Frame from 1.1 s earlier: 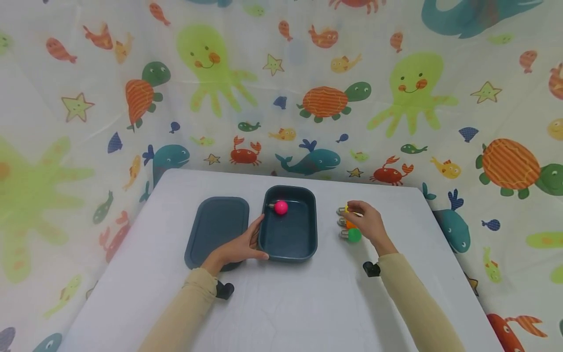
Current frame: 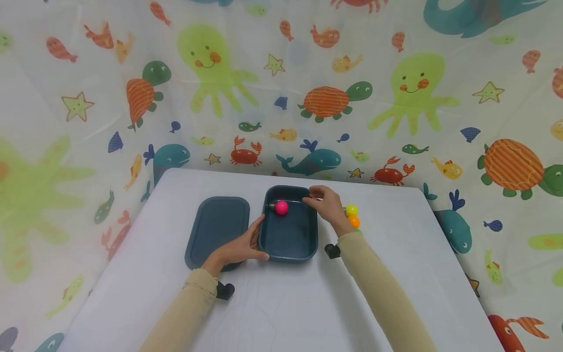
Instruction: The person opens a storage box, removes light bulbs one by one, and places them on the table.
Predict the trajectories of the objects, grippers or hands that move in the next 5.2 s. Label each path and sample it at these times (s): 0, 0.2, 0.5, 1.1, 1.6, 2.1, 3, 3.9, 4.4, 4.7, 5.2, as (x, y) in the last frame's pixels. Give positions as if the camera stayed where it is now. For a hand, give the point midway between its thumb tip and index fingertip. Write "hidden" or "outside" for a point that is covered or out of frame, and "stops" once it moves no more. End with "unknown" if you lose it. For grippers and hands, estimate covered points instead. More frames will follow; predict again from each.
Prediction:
pink light bulb: (281, 207) (281, 207) (281, 207) (281, 207) (278, 203) (278, 203) (278, 203) (280, 199) (288, 197) (295, 199) (312, 205)
right hand: (302, 194) (297, 194) (290, 195) (280, 193) (277, 199) (277, 201) (276, 204) (279, 198) (286, 197) (295, 199) (311, 206)

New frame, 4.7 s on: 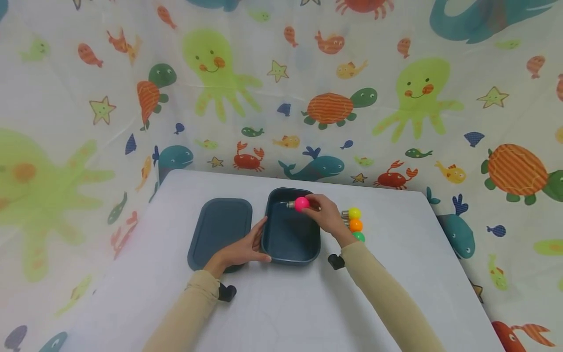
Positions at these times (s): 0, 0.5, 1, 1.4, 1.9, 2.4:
pink light bulb: (300, 204) (318, 211) (333, 221) (346, 232) (357, 248) (362, 255)
right hand: (299, 204) (316, 211) (332, 221) (346, 233) (357, 249) (361, 255)

